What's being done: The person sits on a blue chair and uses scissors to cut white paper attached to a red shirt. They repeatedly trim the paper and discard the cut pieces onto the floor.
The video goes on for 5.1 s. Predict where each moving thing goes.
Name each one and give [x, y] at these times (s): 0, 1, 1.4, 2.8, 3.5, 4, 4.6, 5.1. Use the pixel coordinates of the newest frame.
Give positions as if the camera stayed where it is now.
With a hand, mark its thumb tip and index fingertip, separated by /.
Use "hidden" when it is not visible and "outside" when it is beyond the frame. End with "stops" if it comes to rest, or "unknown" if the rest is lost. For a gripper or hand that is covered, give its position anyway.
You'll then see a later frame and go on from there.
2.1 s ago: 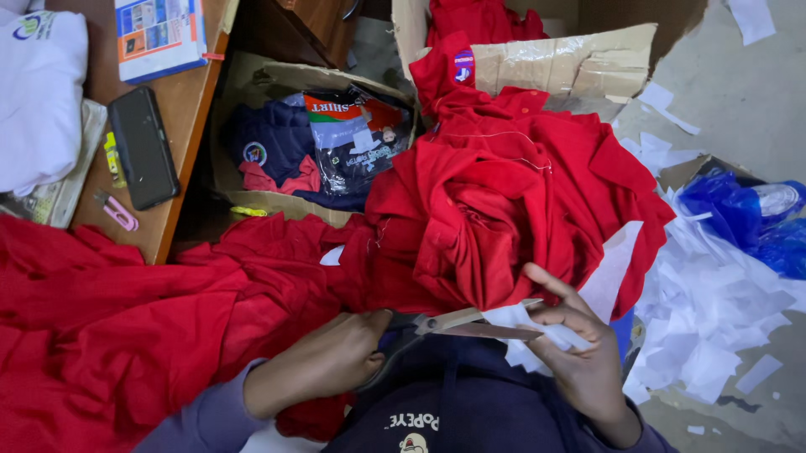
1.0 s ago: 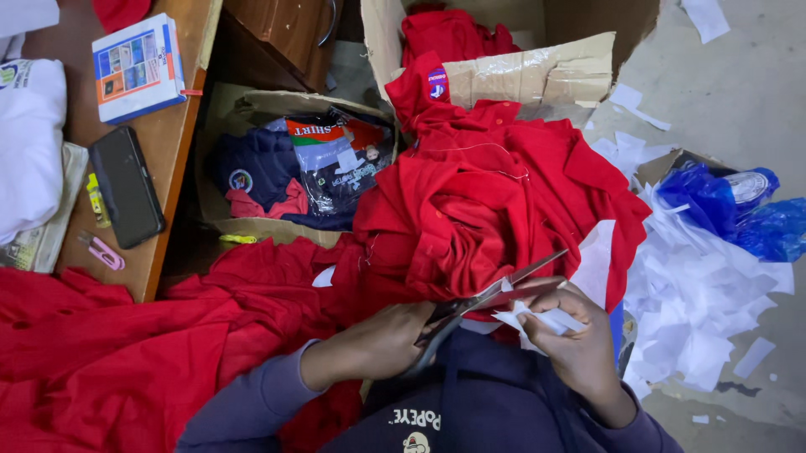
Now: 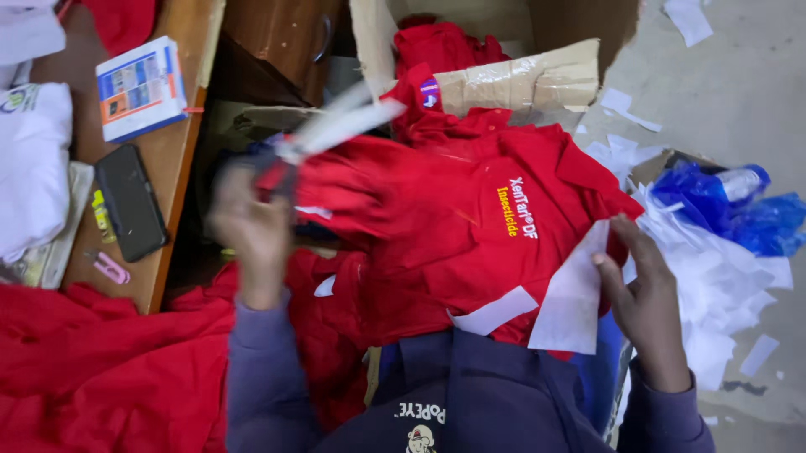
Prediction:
black-handled scissors: [290, 151] [434, 195] [429, 188] [503, 228] [407, 197] [450, 217] [448, 340] [434, 339]
red polo shirt: [353, 189] [283, 195] stops
red polo shirt: [491, 226] [503, 233] [511, 206] [473, 196] [481, 178] [477, 202] [482, 207] [461, 207]
white paper piece: hidden hidden [460, 224] [467, 203] [524, 268] [530, 248] [567, 255] [547, 242]
left hand: [290, 164]/[265, 169] [446, 243]/[444, 237] [469, 243]/[457, 235] [467, 251]/[476, 249] [456, 255]/[450, 226] [497, 280]/[494, 264] [416, 386]/[411, 379] [404, 391]/[416, 382]
right hand: [599, 258]/[613, 221] [605, 208]/[630, 180] [476, 315]/[473, 303] [523, 215]/[520, 224] [550, 281]/[548, 281] [457, 332]/[475, 273] [538, 325]/[549, 291] [516, 275]/[532, 248]

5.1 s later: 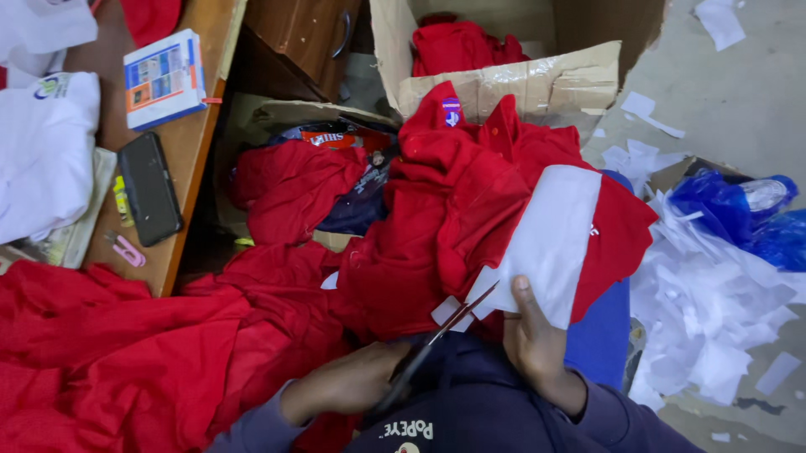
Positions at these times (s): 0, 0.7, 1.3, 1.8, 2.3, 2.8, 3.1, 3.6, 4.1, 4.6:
black-handled scissors: [435, 337] [472, 310] [482, 282] [461, 195] [429, 116] [370, 204] [441, 242] [454, 219] [446, 300] [443, 313]
red polo shirt: [466, 208] [450, 207] [447, 208] [467, 199] [489, 211] [477, 198] [473, 204] [463, 203] [461, 209] [457, 205]
white paper piece: [552, 245] [554, 267] [541, 277] [659, 266] [669, 233] stops
white paper piece: hidden hidden hidden [509, 251] [510, 221] [498, 219] [520, 245] [525, 228] [534, 233] [538, 230]
left hand: [402, 386]/[415, 378] [454, 363]/[446, 356] [475, 335]/[465, 317] [471, 229]/[450, 207] [481, 180]/[467, 154] [450, 229]/[429, 213] [515, 273]/[498, 255] [479, 264]/[465, 247] [445, 340]/[439, 333] [423, 356]/[420, 343]
right hand: [519, 278]/[538, 252] [504, 317]/[519, 282] [499, 325]/[497, 301] [625, 279]/[591, 274] [660, 291]/[615, 302] [546, 236]/[544, 239] [566, 212]/[577, 211] [469, 288]/[486, 262] [511, 265]/[504, 258] [519, 264]/[514, 246]

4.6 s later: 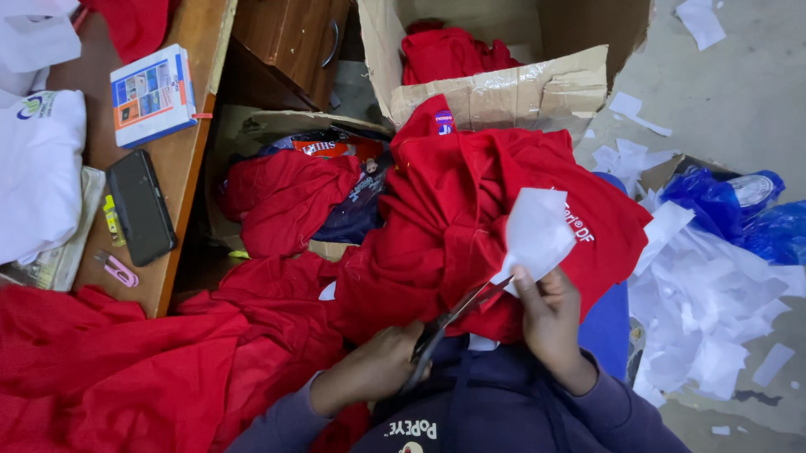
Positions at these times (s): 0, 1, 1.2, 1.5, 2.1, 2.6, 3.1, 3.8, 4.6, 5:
black-handled scissors: [443, 322] [442, 308] [430, 310] [417, 335] [452, 325] [437, 317] [435, 335] [500, 240] [367, 194] [417, 210]
red polo shirt: [453, 214] [448, 215] [450, 217] [442, 219] [451, 221] [446, 224] [445, 224] [471, 222] [303, 208] [303, 208]
red polo shirt: [592, 224] [592, 224] [592, 224] [592, 224] [592, 224] [592, 224] [592, 224] [592, 224] [504, 240] [514, 262]
white paper piece: [535, 237] [531, 280] [524, 288] [550, 288] [540, 311] [496, 331] [476, 328] [670, 291] hidden hidden
left hand: [425, 367]/[421, 353] [397, 340]/[401, 329] [414, 327]/[384, 318] [375, 369]/[383, 355] [403, 359]/[407, 348] [372, 329]/[391, 335] [384, 373]/[385, 366] [489, 251]/[469, 235] [379, 231]/[366, 217] [458, 265]/[444, 242]
right hand: [518, 271]/[512, 253] [519, 298]/[521, 275] [582, 276]/[525, 265] [534, 292]/[529, 317] [508, 327]/[504, 320] [512, 341]/[504, 332] [479, 349]/[474, 351] [708, 297]/[686, 283] [552, 249]/[567, 235] [472, 389]/[479, 370]

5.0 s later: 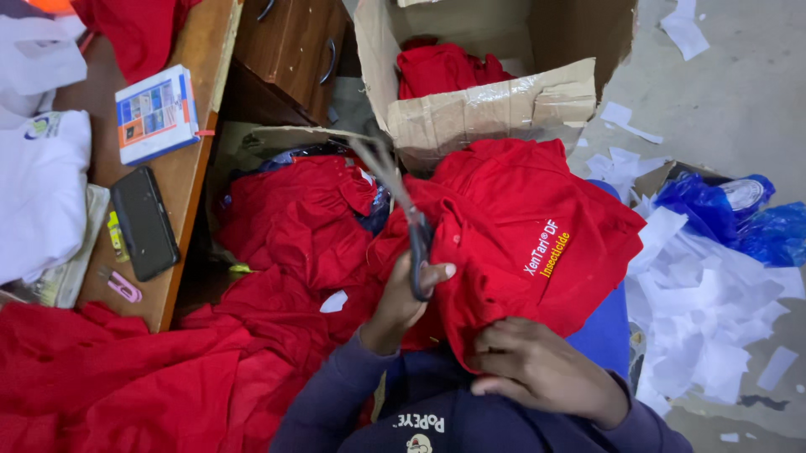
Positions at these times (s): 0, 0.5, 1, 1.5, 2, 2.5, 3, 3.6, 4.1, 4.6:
black-handled scissors: [413, 216] [384, 240] [374, 263] [388, 218] [473, 278] [431, 232] [415, 217] [407, 253] [422, 352] [418, 376]
red polo shirt: [504, 258] [521, 271] [508, 247] [508, 251] [484, 253] [486, 237] [463, 240] [465, 239] [448, 240] [440, 245]
white paper piece: hidden [472, 281] [473, 277] [471, 282] [505, 226] [538, 223] [500, 239] [526, 238] [523, 244] [518, 249]
left hand: [454, 269]/[440, 247] [441, 289]/[415, 280] [448, 308]/[432, 275] [430, 263]/[407, 248] [504, 315]/[499, 292] [482, 289]/[464, 276] [435, 261]/[424, 243] [420, 299]/[406, 298] [406, 397]/[399, 395] [389, 428]/[379, 425]
right hand: [470, 388]/[477, 370] [561, 264]/[546, 258] [492, 304]/[503, 299] [476, 312]/[475, 306] [537, 250]/[528, 269] [586, 219]/[557, 204] [538, 242]/[568, 223] [532, 293]/[535, 263] [521, 268]/[506, 259] [524, 270]/[505, 265]

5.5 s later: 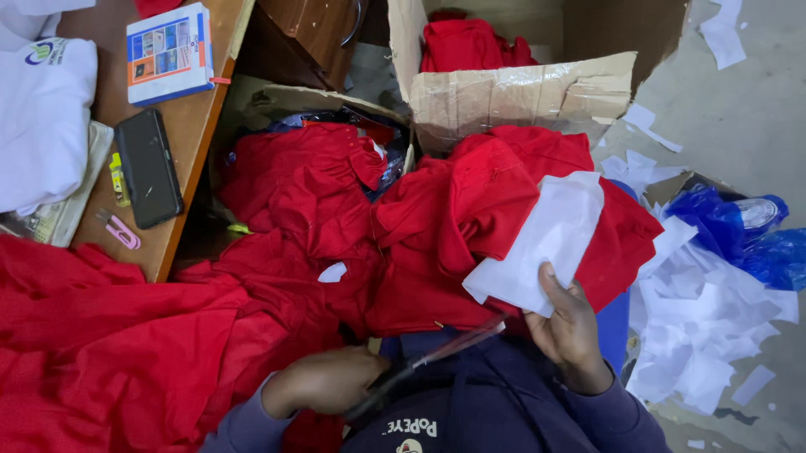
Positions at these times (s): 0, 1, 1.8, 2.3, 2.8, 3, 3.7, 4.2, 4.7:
black-handled scissors: [416, 365] [464, 314] [462, 310] [470, 301] [456, 309] [439, 319] [457, 338] [462, 332] [463, 331]
red polo shirt: [460, 226] [461, 227] [457, 228] [451, 233] [454, 238] [451, 242] [456, 249] [458, 249] [447, 244]
white paper piece: [544, 245] [549, 263] [540, 271] [522, 284] [536, 319] [525, 315] [547, 289] [547, 290] [530, 290]
left hand: [369, 395]/[365, 396] [456, 350]/[435, 335] [445, 350]/[431, 334] [460, 340]/[448, 325] [422, 325]/[412, 316] [372, 308]/[380, 313] [415, 379]/[415, 359] [412, 368]/[412, 355] [408, 353]/[409, 348]
right hand: [546, 266]/[535, 249] [520, 299]/[508, 304] [543, 268]/[535, 245] [517, 296]/[549, 338] [565, 300]/[545, 279] [577, 275]/[502, 281] [537, 321]/[532, 305] [528, 326]/[529, 309] [507, 333]/[503, 323]

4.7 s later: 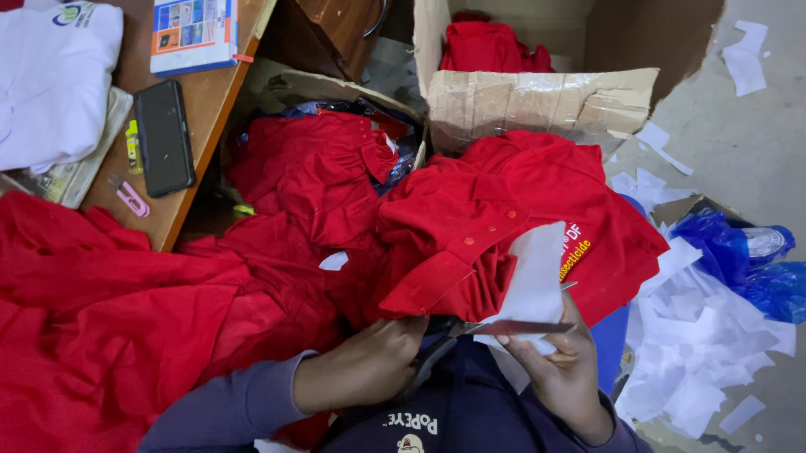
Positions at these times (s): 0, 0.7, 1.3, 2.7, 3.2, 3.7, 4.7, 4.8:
black-handled scissors: [460, 328] [432, 324] [421, 345] [427, 324] [407, 347] [435, 321] [271, 121] [319, 146]
red polo shirt: [453, 239] [460, 247] [450, 246] [444, 238] [436, 246] [437, 243] [306, 144] [311, 163]
white paper piece: [531, 292] [529, 308] [527, 303] [471, 353] [448, 358] [455, 352] [641, 319] [672, 313]
left hand: [403, 345]/[405, 340] [375, 322]/[386, 324] [367, 386]/[377, 378] [377, 342]/[385, 318] [360, 385]/[363, 386] [395, 351]/[392, 341] [259, 168]/[237, 142] [298, 182]/[287, 163]
right hand: [505, 332]/[502, 322] [521, 299]/[504, 295] [502, 315]/[505, 324] [480, 337]/[485, 336] [454, 347]/[448, 335] [466, 348]/[458, 341] [654, 308]/[655, 319] [690, 302]/[699, 304]

